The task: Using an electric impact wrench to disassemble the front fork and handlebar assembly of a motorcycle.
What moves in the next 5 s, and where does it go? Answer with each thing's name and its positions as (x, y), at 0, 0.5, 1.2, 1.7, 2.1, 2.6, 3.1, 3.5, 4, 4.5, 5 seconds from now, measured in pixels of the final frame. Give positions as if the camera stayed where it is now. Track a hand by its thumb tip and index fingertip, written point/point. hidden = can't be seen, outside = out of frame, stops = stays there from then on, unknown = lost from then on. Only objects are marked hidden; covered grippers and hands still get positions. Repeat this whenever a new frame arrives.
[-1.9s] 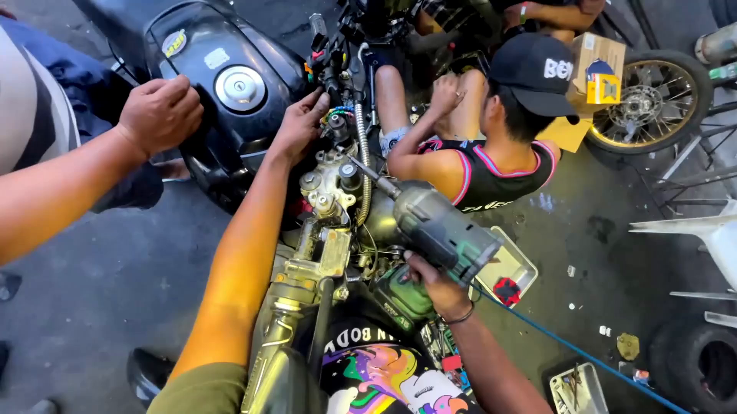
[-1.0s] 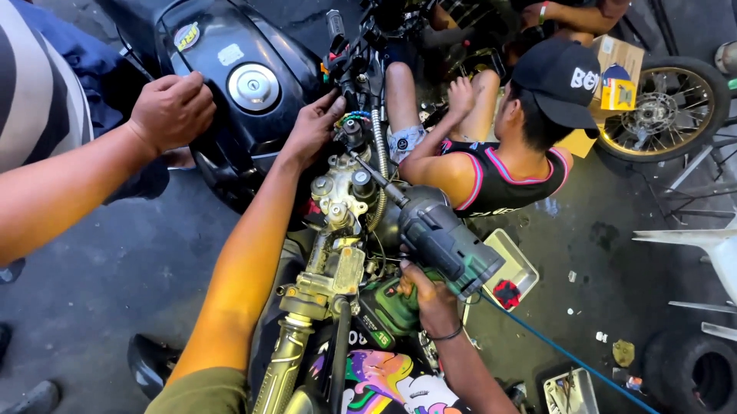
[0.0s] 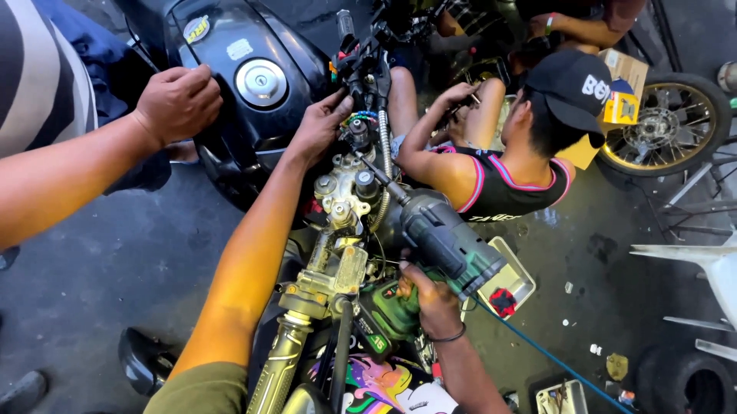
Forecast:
green cordless impact wrench: (438, 253) (440, 251) (439, 250) (443, 249) (445, 246) (445, 246) (446, 241) (444, 241) (449, 237) stops
left hand: (354, 97)/(347, 85) (353, 100)/(348, 85) (355, 99)/(349, 85) (356, 99)/(349, 85) (356, 97)/(349, 84) (364, 100)/(334, 82) (367, 101)/(334, 79) (365, 101)/(333, 81) (365, 100)/(333, 81) (366, 101)/(334, 80) (366, 102)/(342, 77)
right hand: (411, 267)/(411, 292) (406, 263)/(402, 283) (403, 280)/(404, 259) (414, 279)/(408, 257) (423, 276)/(412, 257) (409, 257)/(409, 239) (411, 254)/(407, 246) (409, 252)/(414, 271) (414, 251)/(408, 241) stops

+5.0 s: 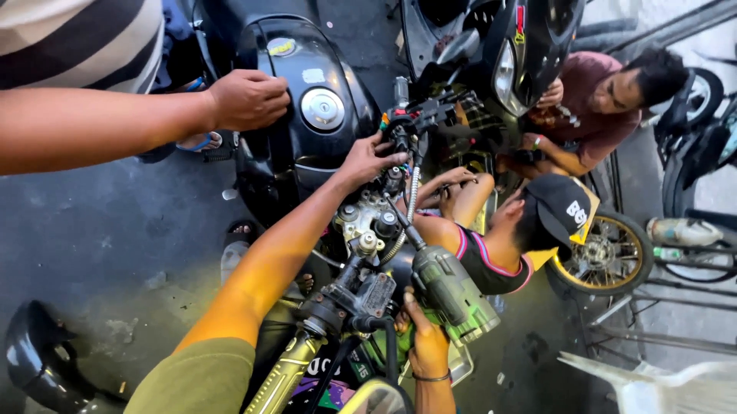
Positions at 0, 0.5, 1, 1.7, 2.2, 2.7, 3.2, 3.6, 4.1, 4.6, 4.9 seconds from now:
right hand: (408, 297)/(403, 289) (408, 297)/(402, 298) (407, 294)/(405, 302) (406, 294)/(411, 313) (406, 295)/(408, 307) (407, 295)/(402, 286) (407, 295)/(401, 282) (406, 293)/(404, 292) (406, 293)/(401, 280) stops

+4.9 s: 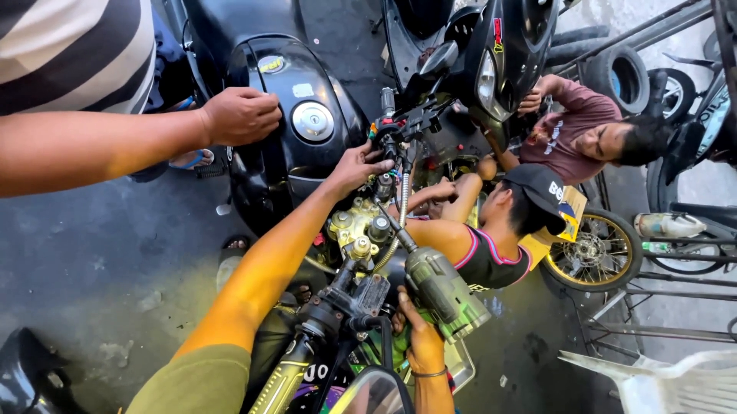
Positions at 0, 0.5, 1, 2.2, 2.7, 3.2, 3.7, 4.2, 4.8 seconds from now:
green cordless impact wrench: (435, 296) (436, 298) (424, 301) (410, 292) (413, 298) (421, 301) (442, 335) (482, 364) (495, 362)
motorcycle handlebar and fork assembly: (362, 231) (360, 231) (346, 231) (349, 236) stops
left hand: (393, 163)/(370, 139) (394, 163)/(367, 138) (384, 160)/(361, 138) (373, 207)/(378, 209) (380, 209)/(366, 203) (378, 216)/(362, 206) (443, 246)/(431, 232) (242, 358)/(227, 298) (286, 382)/(256, 316)
right hand: (403, 295)/(396, 284) (403, 299)/(396, 286) (398, 295)/(393, 329) (387, 283)/(378, 313) (391, 290)/(384, 320) (393, 287)/(389, 321) (417, 341)/(408, 320) (456, 362)/(441, 353) (479, 373)/(464, 358)

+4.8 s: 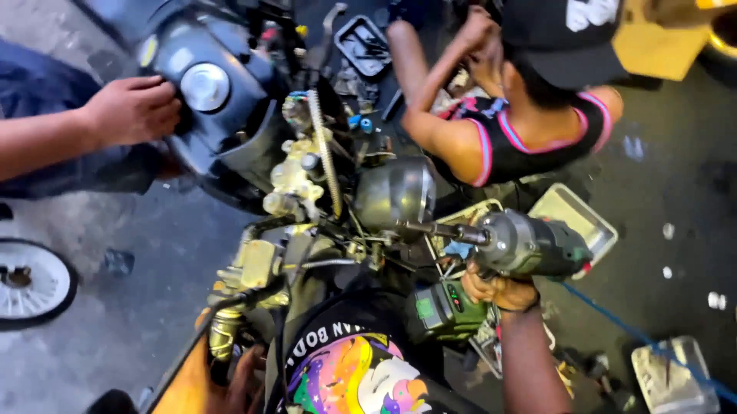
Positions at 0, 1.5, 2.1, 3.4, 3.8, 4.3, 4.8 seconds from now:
green cordless impact wrench: (516, 255) outside outside (503, 380) (519, 380) (518, 376) (514, 365)
motorcycle handlebar and fork assembly: (297, 182) (285, 190) (297, 187) (285, 204) (285, 204) (295, 199) (289, 194)
left hand: (253, 348)/(212, 302) (230, 336)/(231, 310) (108, 270)/(154, 283) (240, 288)/(226, 276) (228, 289)/(215, 279) (251, 254)/(203, 245) (241, 248)/(197, 236)
right hand: (496, 273)/(473, 263) outside outside (486, 395)/(462, 367) (501, 395)/(480, 369) (495, 396)/(472, 367) (491, 381)/(468, 359)

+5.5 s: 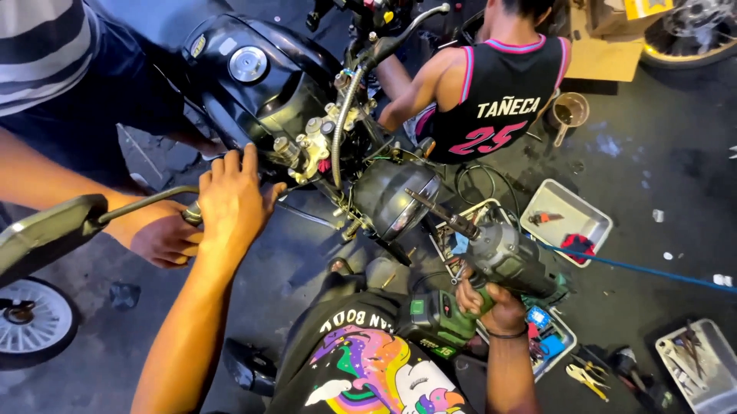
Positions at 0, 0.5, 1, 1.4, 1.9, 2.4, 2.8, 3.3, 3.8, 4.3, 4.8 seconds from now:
green cordless impact wrench: (497, 265) (485, 303) (487, 326) (478, 313) (476, 302) (484, 309) (480, 309) (477, 295) (424, 297) outside outside
motorcycle handlebar and fork assembly: (319, 140) (318, 142) (320, 141) (320, 141) (320, 141) (320, 141) (320, 141) (323, 140) (320, 134) (318, 131) (306, 116)
left hand: (282, 192)/(249, 150) (284, 195)/(251, 150) (334, 289)/(320, 282) (311, 298)/(297, 294) (322, 301)/(314, 290) (275, 276)/(264, 280) (195, 241)/(190, 220) (215, 210)/(199, 198) (206, 218)/(221, 201) (199, 221)/(227, 213) (181, 230)/(205, 233)
right hand: (489, 287)/(462, 273) (468, 322)/(443, 301) (470, 339)/(446, 326) (466, 327)/(438, 315) (462, 316)/(437, 307) (467, 320)/(443, 311) (464, 320)/(438, 310) (462, 309)/(435, 301) (414, 306)/(391, 292) outside/(269, 407) outside/(126, 397)

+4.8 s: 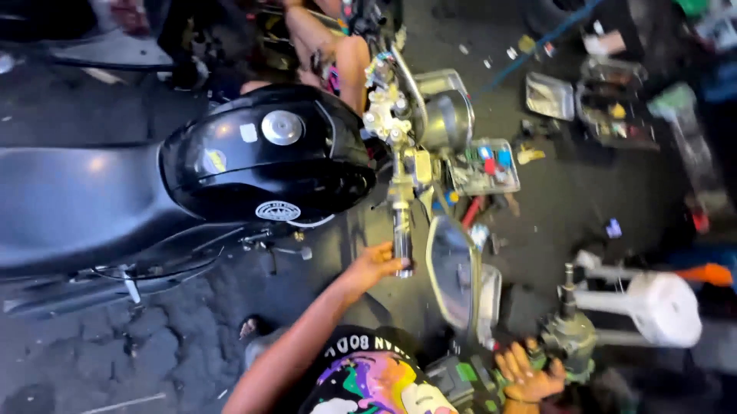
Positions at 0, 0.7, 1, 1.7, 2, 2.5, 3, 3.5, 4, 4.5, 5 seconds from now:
green cordless impact wrench: (558, 347) outside outside outside (597, 362) (604, 275) (603, 215) (635, 161) (642, 136) (634, 126) (631, 124)
motorcycle handlebar and fork assembly: (386, 113) (390, 117) (390, 117) (390, 117) (397, 121) (413, 117) (407, 117) (410, 113) (399, 128) (417, 119) (428, 115)
left hand: (407, 263)/(412, 253) (313, 300)/(302, 302) (201, 352)/(187, 353) (358, 277)/(364, 272) (395, 258)/(397, 243) (406, 254)/(400, 255) (402, 252)/(390, 245) (390, 258)/(384, 271) (388, 285)/(382, 301) (414, 274)/(388, 287) (424, 267)/(385, 284)
right hand: (558, 362)/(535, 350) outside outside outside/(512, 409) (591, 377)/(565, 363) (601, 286)/(580, 281) (599, 226)/(579, 222) (639, 171)/(622, 170) (645, 148)/(630, 148) (634, 135)/(622, 137) (635, 134)/(620, 137)

